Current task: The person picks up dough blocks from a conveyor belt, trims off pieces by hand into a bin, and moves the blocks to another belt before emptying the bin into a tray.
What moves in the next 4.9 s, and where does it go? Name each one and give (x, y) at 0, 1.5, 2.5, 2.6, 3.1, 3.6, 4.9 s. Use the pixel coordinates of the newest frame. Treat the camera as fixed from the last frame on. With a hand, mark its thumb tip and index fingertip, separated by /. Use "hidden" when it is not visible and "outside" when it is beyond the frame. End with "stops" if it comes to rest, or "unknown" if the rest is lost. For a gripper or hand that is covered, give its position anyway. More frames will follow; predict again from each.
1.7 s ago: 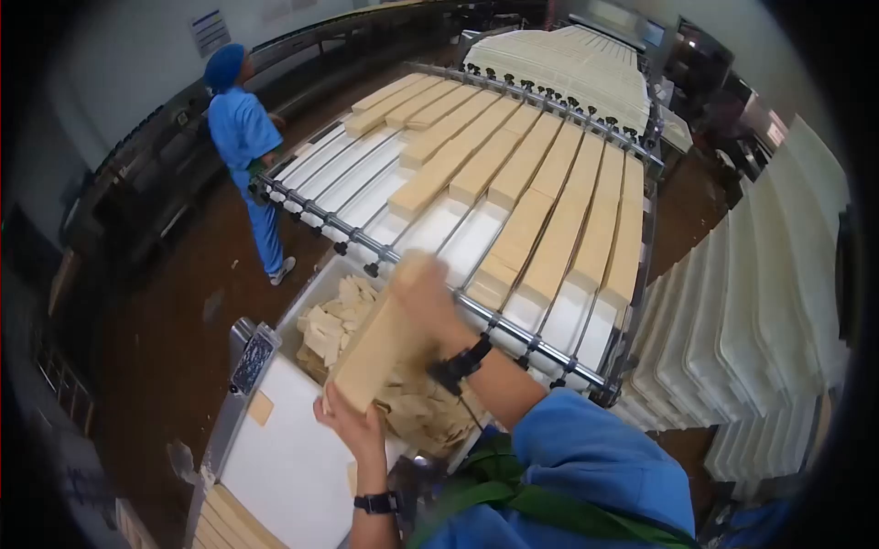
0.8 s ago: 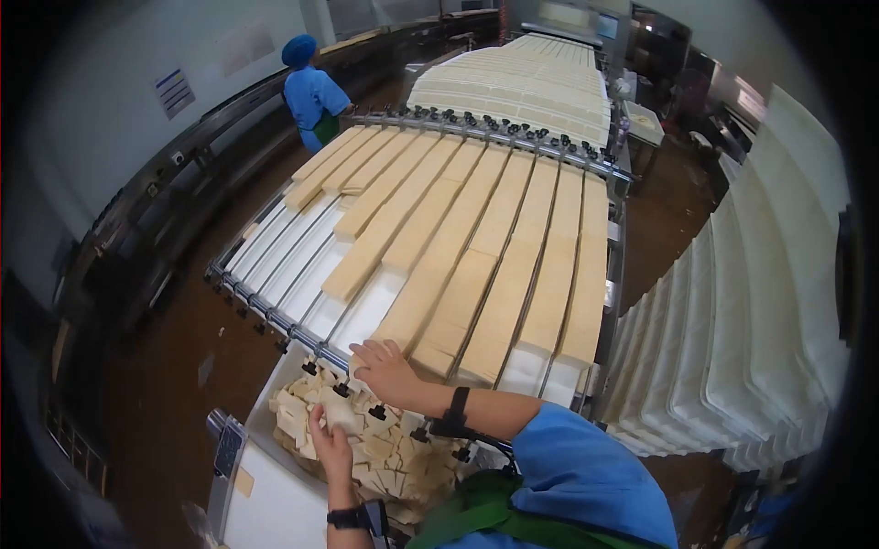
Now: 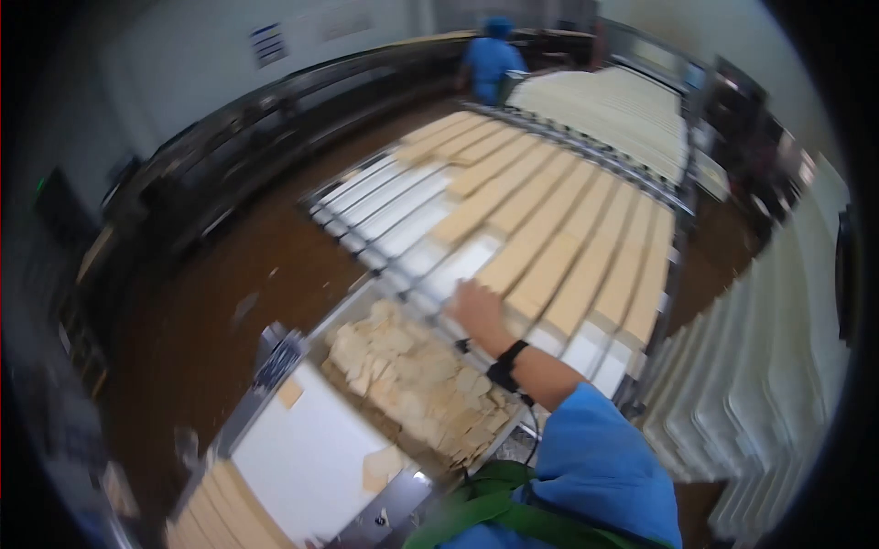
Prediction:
long dough block: (510, 264) (537, 240) stops
long dough block: (247, 508) (264, 495) (384, 252) (387, 238) (426, 211) stops
long dough block: hidden (242, 503) (242, 503) (242, 503) (242, 503) (242, 503) (262, 502)
left hand: (306, 540)/(283, 545) (311, 539)/(277, 536) (362, 299)/(341, 273) (364, 281)/(348, 256) (386, 246)/(381, 226) (359, 289)/(347, 270) (313, 543)/(277, 543)
right hand: (449, 309)/(463, 284) (242, 463)/(240, 440) (412, 209)/(431, 207) (418, 202)/(434, 201) (438, 204)/(453, 191) (442, 197)/(452, 193) (233, 478)/(223, 455)

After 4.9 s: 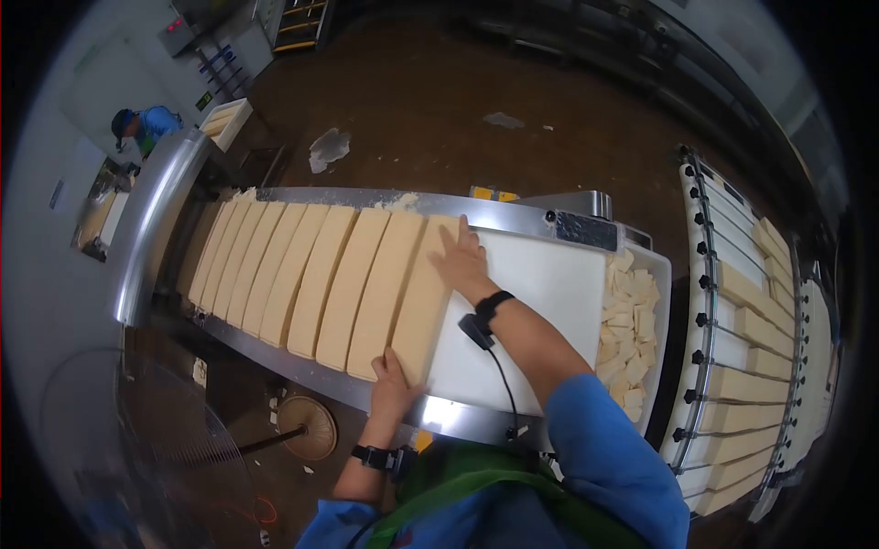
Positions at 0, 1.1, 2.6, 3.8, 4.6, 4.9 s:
long dough block: (423, 302) (684, 335) (744, 346) stops
long dough block: (385, 294) (385, 294) (418, 299) (626, 313) (738, 249) (752, 266)
left hand: (426, 389)/(386, 350) (680, 357)/(698, 324) (423, 383)/(380, 365) (575, 354)/(579, 314) (715, 237)/(721, 225) (725, 252)/(729, 244)
right hand: (431, 256)/(447, 227) (745, 341)/(747, 354) (620, 306)/(626, 286) (660, 292)/(681, 296) (751, 258)/(748, 268) (752, 264)/(754, 268)

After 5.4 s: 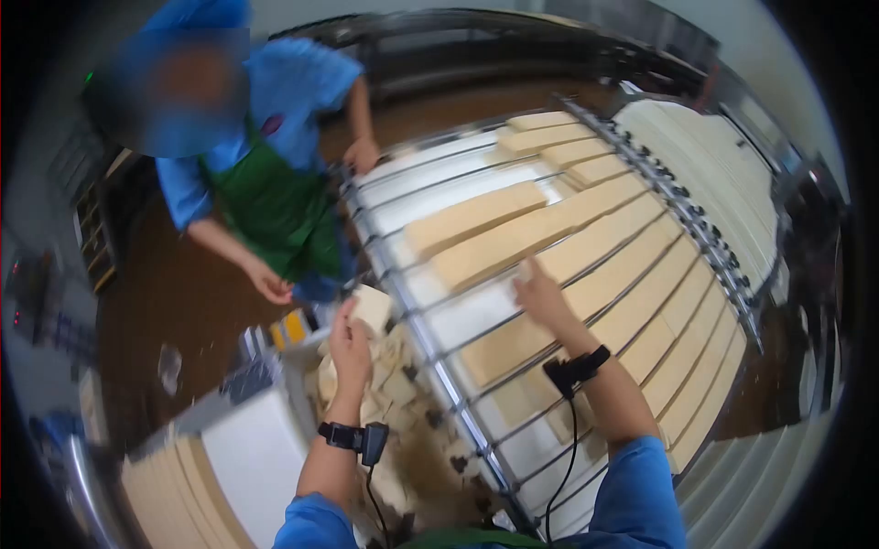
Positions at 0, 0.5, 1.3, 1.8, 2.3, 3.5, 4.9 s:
long dough block: hidden (198, 507) (198, 507) (200, 508) (212, 507) (616, 519) hidden
long dough block: hidden hidden (199, 498) (199, 498) (199, 498) (199, 498) (220, 492)
left hand: (358, 321)/(353, 299) (271, 538)/(271, 532) outside (239, 545)/(218, 542) (243, 546)/(221, 535) outside outside/(218, 545)
right hand: (516, 282)/(528, 256) (392, 503)/(388, 484) outside (183, 479)/(176, 455) (190, 465)/(189, 437) (657, 472)/(675, 457) (212, 481)/(206, 455)

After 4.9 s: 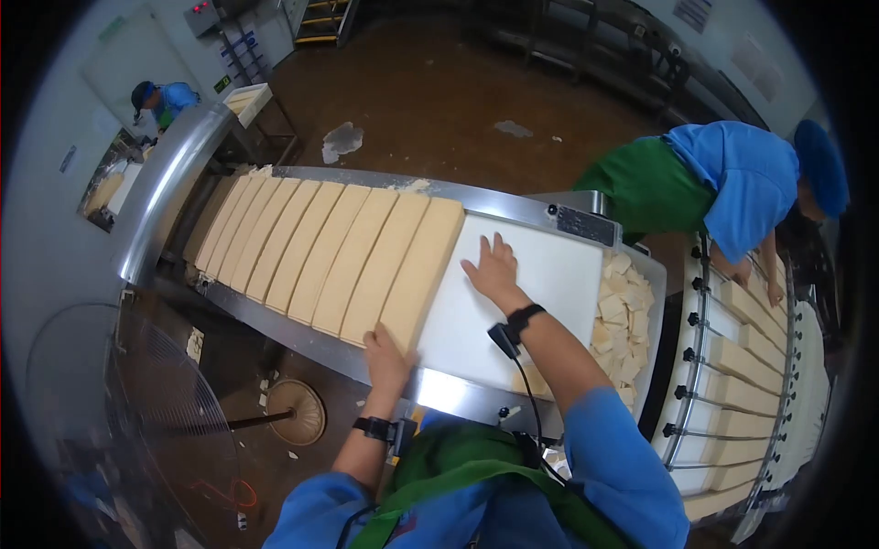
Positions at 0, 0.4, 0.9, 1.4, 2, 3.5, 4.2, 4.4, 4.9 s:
long dough block: (422, 277) (424, 285) (546, 326) (662, 469) (672, 479) hidden (700, 482) stops
long dough block: (385, 268) (385, 268) hidden hidden hidden (398, 263) (533, 309) (601, 346) (699, 455)
left hand: (414, 354)/(379, 326) (419, 353)/(388, 319) (509, 371)/(499, 335) (646, 481)/(673, 469) (660, 499)/(678, 491) (396, 336)/(359, 310) (484, 369)/(469, 328) (537, 378)/(538, 337) (662, 467)/(690, 440)
right hand: (467, 263)/(484, 238) (427, 225)/(450, 206) (586, 287)/(623, 288) (713, 470)/(709, 479) (715, 475)/(716, 477) (422, 233)/(439, 211) (553, 268)/(596, 261) (624, 317)/(652, 323) (716, 447)/(711, 456)

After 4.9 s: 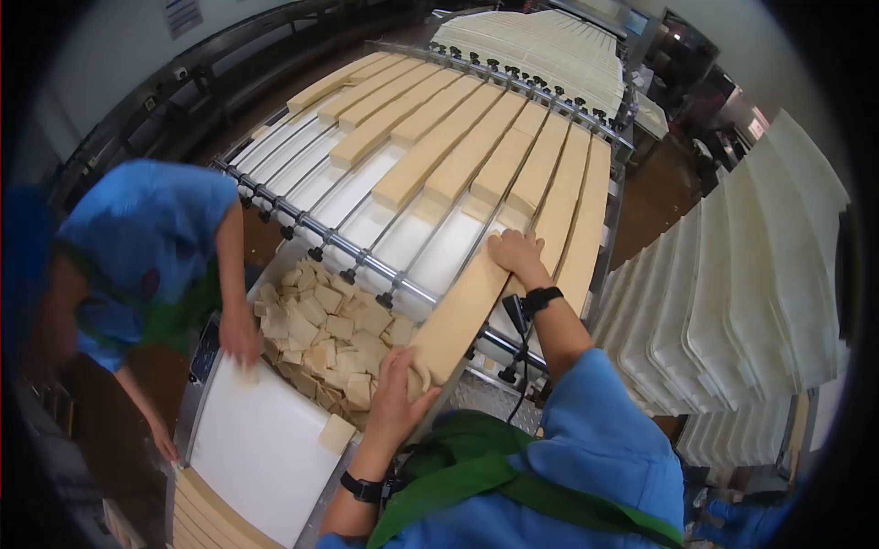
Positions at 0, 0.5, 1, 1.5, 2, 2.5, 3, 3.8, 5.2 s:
long dough block: (460, 310) (488, 271) (494, 244) (480, 260) (488, 244) (484, 256) (484, 256) (484, 256) hidden
long dough block: hidden hidden (229, 525) (229, 525) (228, 521) (225, 516) (233, 514) (362, 341) (464, 214)
left hand: (435, 390)/(410, 349) (465, 339)/(453, 304) (420, 354)/(414, 317) (301, 459)/(282, 447) outside (279, 543)/outside (285, 541)/outside (345, 418)/(306, 395) (382, 334)/(371, 305)
right hand: (492, 239)/(508, 238) (503, 222)/(513, 209) (463, 311)/(455, 294) (451, 306)/(456, 275) (451, 297)/(470, 270) (230, 475)/(211, 453) (193, 497)/(182, 473) (390, 270)/(427, 246) (419, 289)/(408, 283)

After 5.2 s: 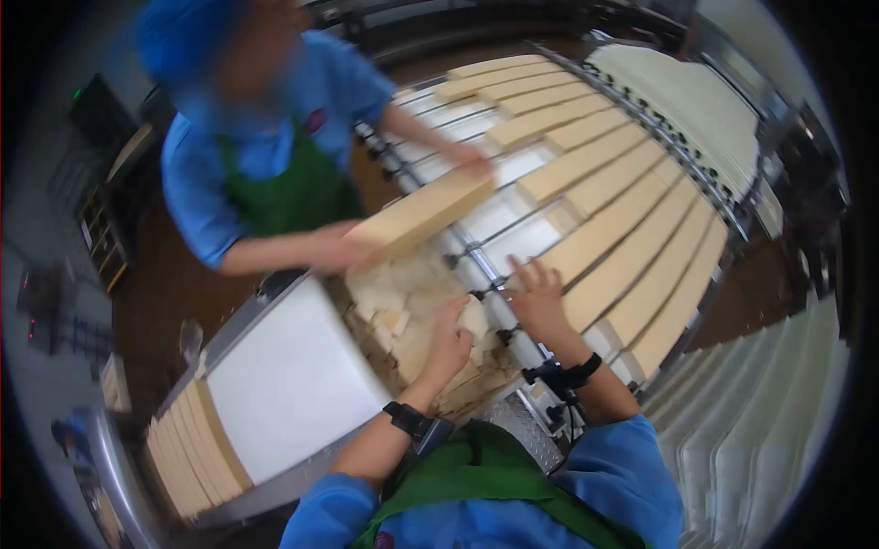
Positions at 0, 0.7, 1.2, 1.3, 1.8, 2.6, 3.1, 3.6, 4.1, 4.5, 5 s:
long dough block: (222, 439) (183, 450) (170, 446) (167, 448) (171, 432) (419, 290) (531, 235) (586, 209) (565, 230) (529, 246) (512, 251)
small dough scrap: hidden hidden hidden hidden hidden hidden hidden (464, 266) (415, 333) (420, 377) (420, 377)
left hand: (464, 329)/(466, 299) (252, 461)/(233, 467) (248, 464)/(222, 469) (248, 463)/(223, 469) (260, 460)/(237, 454) (388, 342)/(361, 307) (435, 292)/(424, 264) (470, 275)/(466, 249) (419, 344)/(414, 321) (413, 408)/(417, 394) (409, 407)/(408, 394)
right hand: (516, 301)/(508, 291) (353, 348)/(348, 335) (212, 407)/(205, 382) (198, 405)/(193, 382) (221, 387)/(221, 351) (506, 230)/(535, 231) (555, 214)/(560, 217) (496, 249)/(494, 233) (487, 264)/(486, 257) (479, 271)/(490, 251) (479, 272)/(498, 257)

